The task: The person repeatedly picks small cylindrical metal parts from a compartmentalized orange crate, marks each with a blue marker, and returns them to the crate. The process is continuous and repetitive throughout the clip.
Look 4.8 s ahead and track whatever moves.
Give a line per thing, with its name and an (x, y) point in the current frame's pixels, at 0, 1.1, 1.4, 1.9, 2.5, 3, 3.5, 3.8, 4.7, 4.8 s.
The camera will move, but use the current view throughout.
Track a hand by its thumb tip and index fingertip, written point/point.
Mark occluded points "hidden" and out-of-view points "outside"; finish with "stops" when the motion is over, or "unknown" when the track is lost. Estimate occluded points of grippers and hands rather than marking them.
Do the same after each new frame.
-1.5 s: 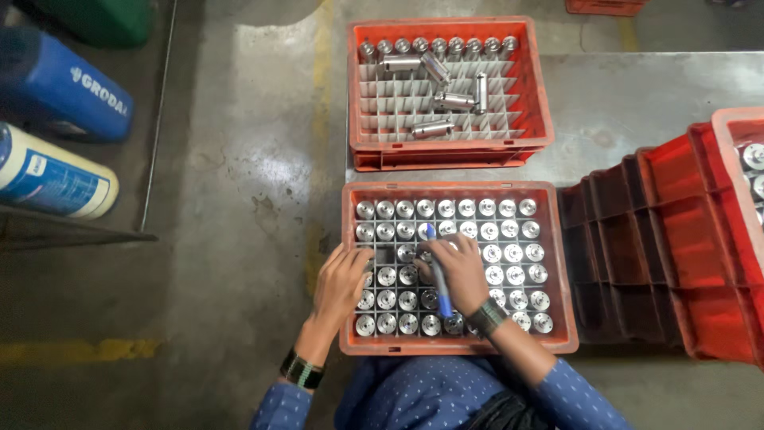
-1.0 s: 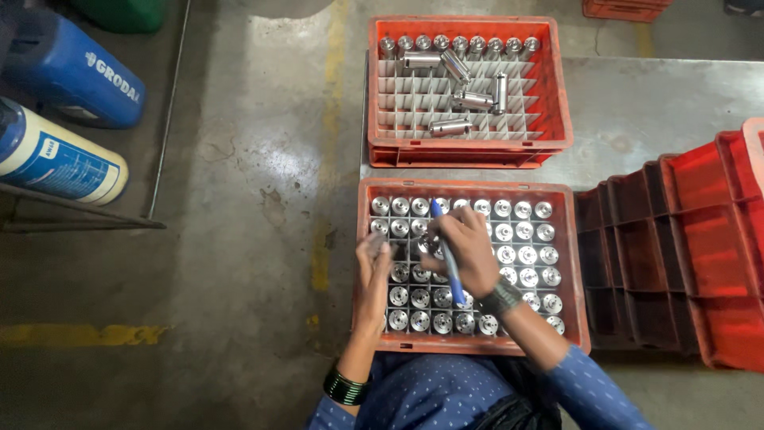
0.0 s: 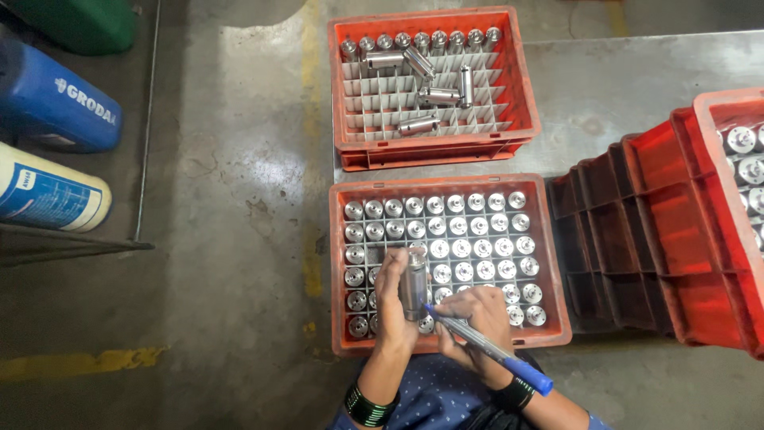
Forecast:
blue marker: (487, 348) (467, 273) (427, 258) (444, 316) (499, 328) (491, 350) (495, 338) (476, 275) (510, 333) (505, 336)
steel cylindrical part: (414, 284) (372, 254) stops
steel cylindrical part: (418, 249) (418, 249) (418, 249) (398, 263) (417, 284) (417, 283) (413, 273) (394, 259) (396, 252) (396, 252)
steel cylindrical part: (439, 248) (439, 248) (439, 248) (439, 248) (439, 248) (439, 248) (439, 248) (439, 248) (428, 285) (428, 284)
left hand: (398, 254)/(412, 256) (387, 259)/(366, 231) (389, 257)/(384, 235) (376, 239)/(410, 239) (410, 259)/(422, 255) (397, 251)/(418, 251) (411, 251)/(406, 244) (409, 264)/(398, 242) (404, 245)/(440, 256) (401, 244)/(442, 254)
right hand: (443, 313)/(447, 301) (422, 240)/(427, 223) (388, 246)/(403, 210) (408, 317)/(412, 279) (448, 301)/(453, 288) (444, 315)/(448, 303) (445, 302)/(455, 287) (438, 243)/(443, 225) (465, 314)/(479, 276) (473, 308)/(489, 279)

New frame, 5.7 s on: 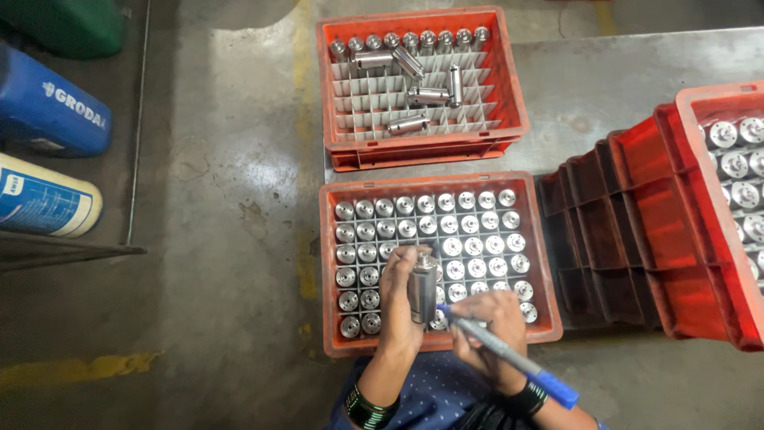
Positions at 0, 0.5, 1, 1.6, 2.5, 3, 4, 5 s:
blue marker: (506, 354) (505, 333) (496, 280) (459, 262) (529, 339) (518, 349) (507, 266) (514, 349)
steel cylindrical part: (424, 289) (426, 289) (402, 251) (417, 246) hidden hidden hidden hidden
steel cylindrical part: hidden hidden hidden (450, 247) (424, 281) (428, 284) (422, 252) hidden
steel cylindrical part: (473, 246) (473, 246) (473, 246) (473, 246) (473, 246) (473, 246) (473, 246) (438, 284)
left hand: (410, 254)/(423, 257) (400, 250)/(422, 254) (423, 257)/(407, 235) (430, 252)/(425, 232) (406, 245)/(427, 248) (407, 248)/(432, 248) (441, 253)/(429, 232) (413, 252)/(442, 258)
right hand: (455, 313)/(461, 303) (457, 307)/(462, 295) (459, 248)/(463, 234) (426, 246)/(440, 212) (467, 306)/(480, 284) (461, 309)/(470, 296) (474, 238)/(480, 223) (473, 322)/(491, 288)

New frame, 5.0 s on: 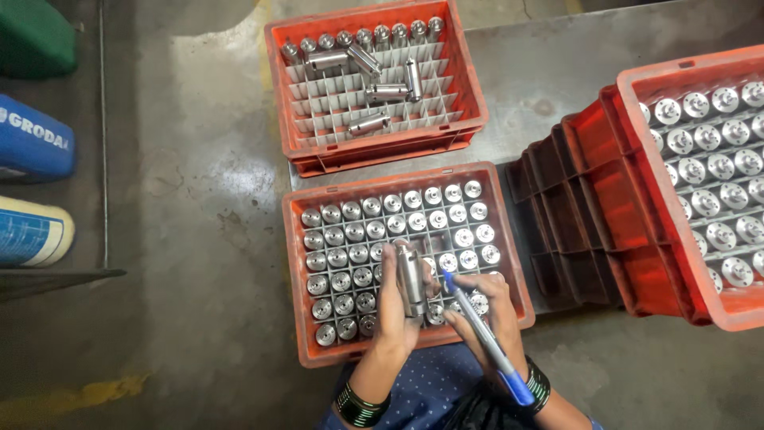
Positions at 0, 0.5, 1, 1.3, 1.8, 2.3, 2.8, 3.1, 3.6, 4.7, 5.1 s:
blue marker: (487, 338) (500, 352) (500, 331) (505, 302) (467, 246) (489, 314) (503, 339) (494, 354) (504, 340) (490, 239) (510, 327)
steel cylindrical part: (411, 281) (415, 290) (417, 292) (408, 252) (419, 243) (421, 243) (421, 243) (421, 243) (421, 243) hidden hidden
steel cylindrical part: (463, 238) (463, 238) (463, 238) (463, 238) (459, 238) (414, 277) (411, 295) (411, 294) (422, 296) (442, 238) (442, 238)
steel cylindrical part: (485, 233) (485, 233) (485, 233) (485, 233) (485, 233) (485, 233) (485, 233) (485, 233) (485, 233) (480, 229) (428, 266)
left hand: (385, 250)/(415, 253) (397, 258)/(416, 257) (391, 254)/(410, 255) (428, 247)/(411, 236) (428, 244)/(431, 222) (393, 240)/(420, 248) (402, 266)/(406, 263) (395, 262)/(408, 264) (395, 257)/(412, 263) (439, 234)/(428, 223) (408, 233)/(436, 229)
right hand: (447, 315)/(461, 279) (445, 318)/(450, 307) (450, 309)/(453, 296) (462, 273)/(472, 253) (435, 236)/(447, 203) (443, 295)/(457, 270) (445, 308)/(455, 295) (441, 323)/(447, 309) (451, 311)/(458, 296) (456, 235)/(462, 192) (456, 316)/(475, 281)

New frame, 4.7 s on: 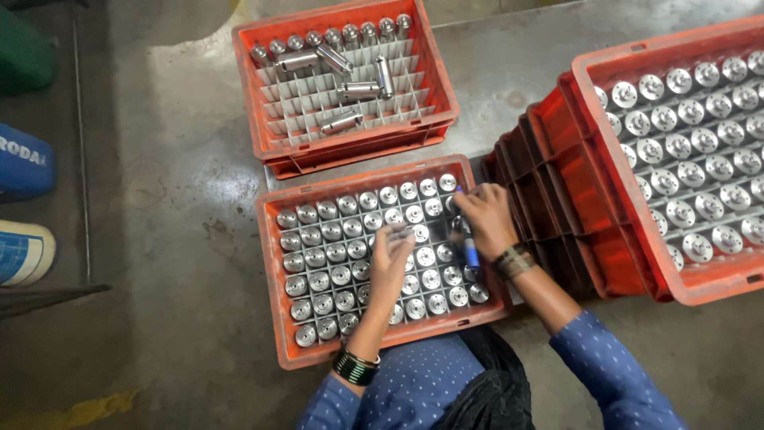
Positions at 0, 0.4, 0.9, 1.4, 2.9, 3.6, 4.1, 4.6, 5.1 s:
blue marker: (467, 231) (486, 315) (504, 299) (500, 307) (485, 316) (515, 305) (511, 298) (514, 300) (483, 267)
steel cylindrical part: (456, 221) (407, 260) (404, 271) (389, 280) (397, 285) (388, 274) (404, 276) (409, 279) (384, 242)
left hand: (417, 229)/(408, 218) (386, 229)/(415, 223) (385, 244)/(391, 242) (355, 247)/(393, 251) (366, 248)/(396, 251) (361, 254)/(398, 240) (382, 253)/(409, 243) (386, 256)/(417, 247) (364, 219)/(389, 218)
right hand: (433, 229)/(436, 185) (434, 308)/(450, 272) (453, 283)/(459, 261) (444, 296)/(450, 279) (428, 295)/(434, 283) (484, 273)/(486, 257) (480, 264)/(476, 256) (479, 267)/(481, 260) (447, 238)/(459, 223)

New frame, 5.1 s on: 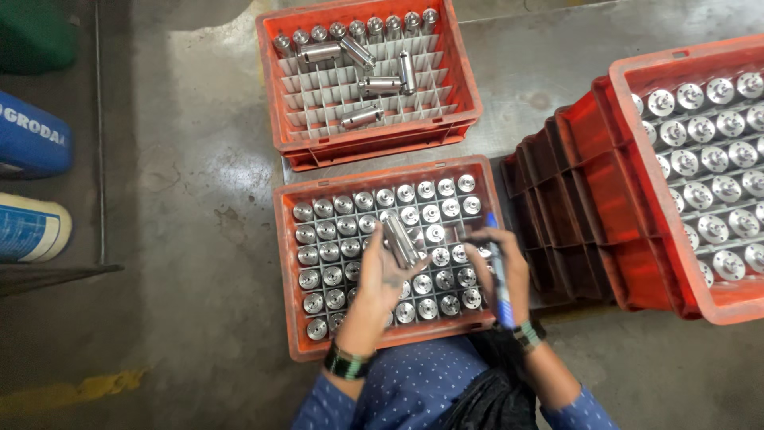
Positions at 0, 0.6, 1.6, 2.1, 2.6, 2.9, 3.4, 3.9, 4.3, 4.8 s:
blue marker: (499, 272) (472, 270) (522, 317) (545, 312) (526, 354) (512, 355) (510, 375) (520, 374) (582, 306) (560, 301)
steel cylindrical part: (400, 241) (340, 86) stops
steel cylindrical part: (461, 253) (462, 254) (411, 280) (419, 283) (411, 296) (415, 304) (415, 304) (417, 299) (431, 277) (450, 241)
left hand: (379, 216)/(404, 217) (347, 122)/(352, 116) (389, 244)/(420, 249) (402, 256)/(415, 249) (396, 266)/(409, 259) (411, 276)/(416, 267) (398, 265)/(414, 265) (394, 255)/(416, 261) (405, 253)/(427, 246) (461, 250)/(451, 225)
right hand: (464, 241)/(476, 226) (454, 247)/(451, 220) (467, 292)/(475, 269) (476, 305)/(488, 296) (450, 330)/(461, 312) (444, 313)/(454, 305) (441, 329)/(450, 318) (447, 334)/(460, 323) (512, 283)/(528, 270) (511, 271)/(522, 256)

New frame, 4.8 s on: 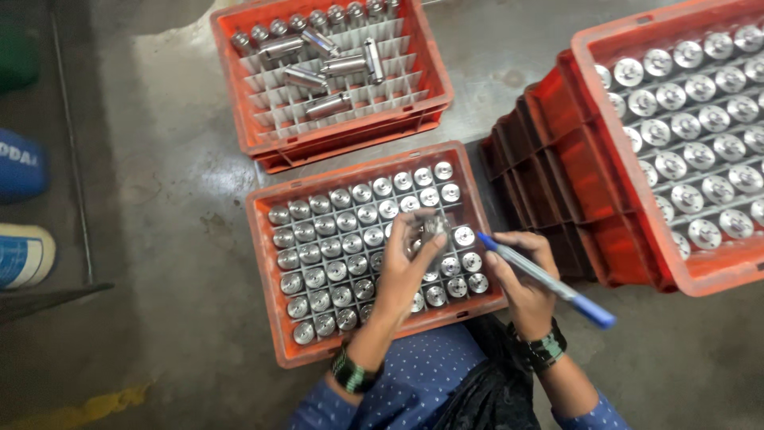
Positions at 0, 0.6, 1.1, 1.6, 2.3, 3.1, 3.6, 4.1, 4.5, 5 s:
blue marker: (546, 279) (473, 253) (497, 248) (507, 311) (530, 286) (493, 341) (496, 360) (580, 347) (655, 293) (635, 280)
steel cylindrical part: (431, 231) (445, 216) (437, 220) stops
steel cylindrical part: (464, 236) (463, 232) (462, 229) (411, 262) (409, 270) (406, 283) (410, 286) (432, 235) (445, 202) (446, 214)
left hand: (444, 238)/(432, 213) (452, 225)/(459, 195) (419, 210)/(426, 207) (385, 228)/(419, 227) (386, 245)/(409, 239) (394, 258)/(393, 250) (392, 251)/(400, 252) (453, 231)/(435, 219) (464, 206)/(451, 185) (429, 245)/(409, 215)
right hand: (495, 255)/(505, 238) (463, 229)/(448, 212) (452, 244)/(481, 214) (471, 285)/(494, 254) (481, 270)/(485, 248) (432, 305)/(435, 294) (438, 321)/(444, 313) (506, 305)/(521, 293) (623, 245)/(640, 237) (608, 245)/(617, 233)

